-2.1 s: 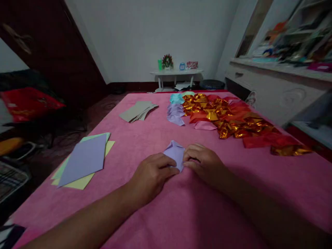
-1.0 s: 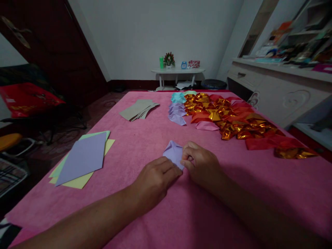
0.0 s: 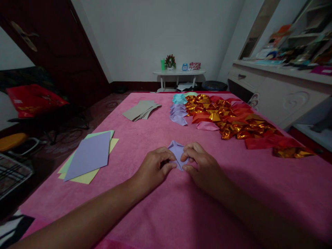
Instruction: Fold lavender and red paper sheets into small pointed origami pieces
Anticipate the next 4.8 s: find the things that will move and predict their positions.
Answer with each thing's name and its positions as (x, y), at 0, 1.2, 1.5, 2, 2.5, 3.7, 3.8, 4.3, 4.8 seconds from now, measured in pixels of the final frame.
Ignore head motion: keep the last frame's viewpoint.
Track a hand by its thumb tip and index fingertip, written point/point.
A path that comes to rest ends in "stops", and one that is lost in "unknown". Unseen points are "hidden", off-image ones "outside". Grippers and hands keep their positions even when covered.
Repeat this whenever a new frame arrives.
folded lavender origami piece: (177, 154) (178, 154) (178, 154) (176, 155) (173, 158) (168, 157) (169, 157) (169, 156) (173, 142)
left hand: (176, 164)/(178, 165) (181, 161)/(176, 147) (172, 154)/(176, 153) (179, 147)/(177, 141) (168, 153)/(164, 151) (162, 160)/(163, 163) (162, 157)/(160, 162) (163, 156)/(159, 150) (173, 143)/(165, 143)
right hand: (188, 165)/(183, 163) (181, 170)/(182, 167) (188, 170)/(183, 175) (184, 167)/(183, 171) (187, 167)/(185, 171) (181, 161)/(178, 164) (181, 159)/(180, 163) (180, 157)/(180, 158) (177, 141)/(180, 146)

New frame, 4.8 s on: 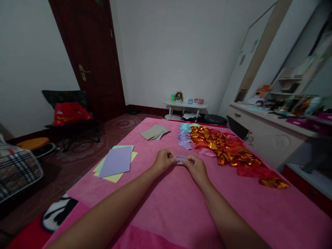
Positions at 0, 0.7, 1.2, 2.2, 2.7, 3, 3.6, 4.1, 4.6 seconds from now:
left hand: (180, 160)/(174, 160) (183, 158)/(180, 163) (178, 155)/(174, 162) (181, 160)/(180, 153) (176, 157)/(179, 153) (178, 160)/(180, 153) (176, 156)/(177, 154) (178, 155)/(175, 160) (178, 154)/(175, 161)
right hand: (183, 160)/(185, 164) (184, 158)/(183, 165) (186, 157)/(185, 163) (191, 153)/(191, 155) (189, 155)/(189, 157) (189, 155)/(188, 157) (189, 159)/(186, 158) (188, 157)/(187, 162) (187, 157)/(187, 162)

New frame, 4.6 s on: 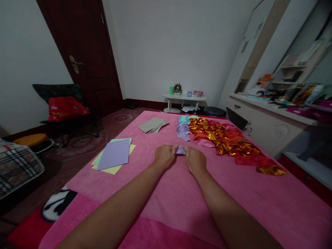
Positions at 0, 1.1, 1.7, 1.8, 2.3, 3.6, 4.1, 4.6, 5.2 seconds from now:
folded lavender origami piece: (181, 150) (181, 151) (181, 149) (184, 145) (182, 142) (183, 139) stops
left hand: (177, 145)/(174, 153) (177, 146)/(173, 153) (175, 142)/(173, 153) (174, 141)/(173, 152) (174, 142)/(173, 153) (127, 167)/(124, 151) (122, 165)/(122, 158) (122, 165)/(122, 159) (124, 166)/(125, 160)
right hand: (186, 148)/(186, 153) (187, 146)/(185, 154) (189, 146)/(187, 152) (191, 146)/(188, 149) (187, 141)/(186, 140) (188, 140)/(186, 137) (188, 140)/(186, 138) (188, 140)/(185, 140) (188, 140)/(184, 140)

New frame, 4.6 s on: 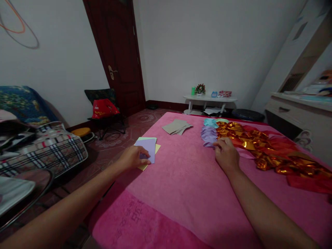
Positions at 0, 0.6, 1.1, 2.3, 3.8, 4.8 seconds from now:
lavender paper sheet: (146, 149) (147, 148) (147, 148) (216, 171) (212, 151) (214, 154)
left hand: (150, 163)/(149, 157) (151, 164)/(151, 158) (151, 159)/(151, 159) (203, 180)/(198, 183) (207, 149)/(204, 152) (204, 148)/(202, 153)
right hand: (217, 146)/(214, 145) (218, 146)/(213, 146) (218, 146)/(213, 146) (225, 174)/(230, 190) (221, 151)/(218, 156) (222, 152)/(221, 152)

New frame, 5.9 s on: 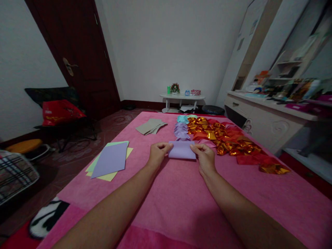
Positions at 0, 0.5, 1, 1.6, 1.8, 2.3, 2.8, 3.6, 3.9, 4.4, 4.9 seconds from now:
left hand: (174, 145)/(172, 149) (174, 145)/(172, 148) (174, 145)/(172, 148) (174, 145)/(172, 148) (174, 146)/(172, 148) (174, 146)/(171, 149) (173, 146)/(170, 149) (174, 147)/(169, 148) (174, 147)/(169, 145) (172, 149)/(169, 143) (170, 152)/(172, 147)

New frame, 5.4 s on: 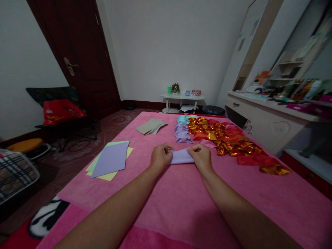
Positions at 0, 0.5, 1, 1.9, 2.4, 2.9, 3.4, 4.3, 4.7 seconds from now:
lavender paper sheet: (182, 156) (182, 157) (182, 157) (182, 156) (182, 156) (182, 156) (182, 153) stops
left hand: (170, 154)/(174, 150) (171, 154)/(174, 151) (171, 154)/(174, 151) (170, 154)/(174, 150) (171, 153)/(174, 150) (171, 153)/(174, 151) (171, 150)/(170, 142) (171, 146)/(166, 137) (173, 146)/(167, 138)
right hand: (188, 149)/(191, 152) (188, 148)/(191, 151) (188, 148)/(191, 151) (188, 148)/(191, 150) (188, 148)/(191, 150) (188, 148)/(191, 151) (190, 146)/(192, 148) (190, 145)/(190, 144) (192, 145)/(193, 146)

